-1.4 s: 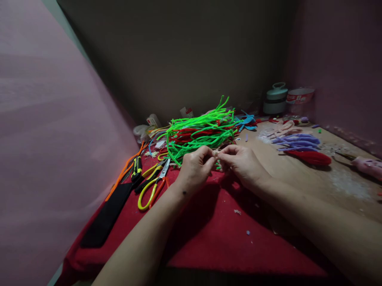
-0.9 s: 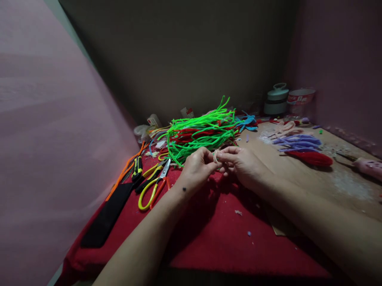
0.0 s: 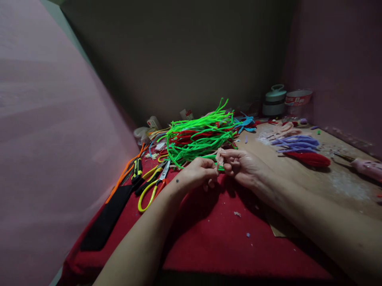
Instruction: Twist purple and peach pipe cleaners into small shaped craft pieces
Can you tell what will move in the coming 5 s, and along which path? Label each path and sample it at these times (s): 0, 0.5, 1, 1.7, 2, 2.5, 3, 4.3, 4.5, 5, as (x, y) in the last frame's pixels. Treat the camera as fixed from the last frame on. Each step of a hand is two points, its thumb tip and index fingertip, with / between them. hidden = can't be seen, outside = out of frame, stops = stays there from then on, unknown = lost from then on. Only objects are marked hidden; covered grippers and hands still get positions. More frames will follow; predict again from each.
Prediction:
left hand: (219, 177)/(218, 178) (221, 162)/(220, 159) (222, 159)/(219, 164) (217, 164)/(217, 165) (217, 163)/(216, 165) (217, 164)/(216, 165) (213, 163)/(214, 163) (219, 164)/(217, 163) (220, 166)/(218, 167) (221, 163)/(217, 167)

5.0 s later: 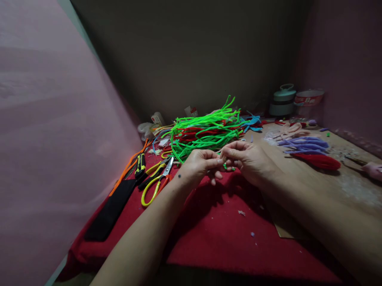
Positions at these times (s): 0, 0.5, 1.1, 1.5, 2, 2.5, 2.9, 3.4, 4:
left hand: (228, 161)/(222, 165) (222, 157)/(221, 163) (219, 158)/(220, 169) (220, 159)/(219, 158) (220, 162)/(221, 166) (219, 163)/(220, 162) (220, 163)/(220, 164) (222, 152)/(216, 158) (228, 152)/(222, 159)
right hand: (224, 149)/(226, 153) (221, 152)/(222, 152) (220, 156)/(223, 159) (220, 157)/(225, 162) (219, 161)/(223, 162) (220, 160)/(221, 163) (218, 160)/(220, 160) (219, 154)/(223, 156) (219, 156)/(224, 162)

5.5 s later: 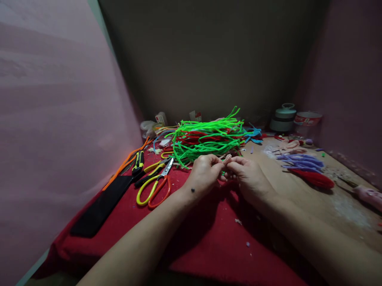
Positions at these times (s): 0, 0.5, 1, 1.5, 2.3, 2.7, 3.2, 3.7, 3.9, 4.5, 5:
peach pipe cleaner craft piece: (226, 160) (227, 161) (225, 162) (225, 162) (224, 155) (222, 160) (220, 164) (217, 170) stops
left hand: (229, 163)/(226, 168) (229, 162)/(224, 164) (229, 161)/(223, 163) (230, 162)/(225, 167) (227, 161)/(219, 157) (226, 160)/(224, 163) (221, 160)/(224, 160) (214, 166)/(219, 169) (214, 169)/(216, 172) (213, 169)/(217, 169) (217, 163)/(216, 168)
right hand: (225, 165)/(225, 166) (226, 163)/(234, 157) (226, 157)/(226, 161) (227, 156)/(228, 158) (222, 157)/(221, 168) (219, 162)/(220, 173) (219, 168)/(220, 169) (215, 173)/(216, 163) (215, 174)/(214, 161) (213, 173)/(215, 167) (215, 172)/(221, 174)

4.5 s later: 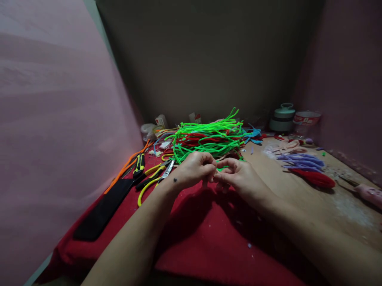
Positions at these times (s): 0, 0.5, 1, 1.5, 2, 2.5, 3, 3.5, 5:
peach pipe cleaner craft piece: (215, 173) (215, 172) (215, 169) (215, 168) (215, 166) (217, 168) (219, 163) (221, 163) (217, 164)
left hand: (213, 171)/(217, 171) (217, 165)/(216, 170) (216, 164)/(216, 170) (217, 159)/(215, 167) (217, 159)/(215, 165) (215, 166)/(218, 169) (220, 159)/(222, 163) (224, 159)/(224, 166) (222, 163)/(217, 167)
right hand: (214, 175)/(215, 169) (215, 174)/(221, 176) (215, 173)/(220, 175) (218, 173)/(218, 173) (218, 168)/(218, 170) (215, 170)/(220, 174) (218, 166)/(221, 171) stops

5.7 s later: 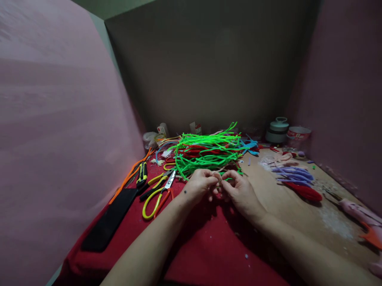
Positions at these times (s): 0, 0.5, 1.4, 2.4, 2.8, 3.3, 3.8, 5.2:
left hand: (220, 183)/(221, 184) (224, 181)/(221, 182) (224, 185)/(219, 182) (219, 186)/(219, 183) (215, 181)/(218, 183) (210, 188)/(214, 191) (217, 172)/(218, 174) (219, 173)/(217, 177)
right hand: (219, 177)/(222, 181) (219, 178)/(223, 184) (219, 182)/(222, 187) (216, 184)/(220, 189) (218, 184)/(221, 188) (216, 191)/(219, 193) (217, 181)/(222, 186) (222, 176)/(224, 181)

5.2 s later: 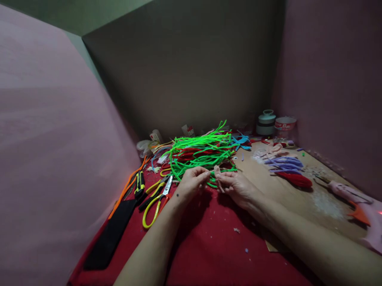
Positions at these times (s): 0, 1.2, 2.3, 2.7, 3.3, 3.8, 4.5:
left hand: (213, 172)/(211, 177) (219, 178)/(216, 183) (220, 179)/(217, 184) (223, 181)/(224, 185) (229, 184)/(225, 186) (226, 191)/(225, 195) (222, 178)/(218, 181)
right hand: (216, 176)/(218, 181) (215, 176)/(216, 181) (218, 173)/(220, 180) (219, 170)/(221, 181) (221, 169)/(222, 182) (221, 169)/(227, 183) (218, 174)/(218, 182)

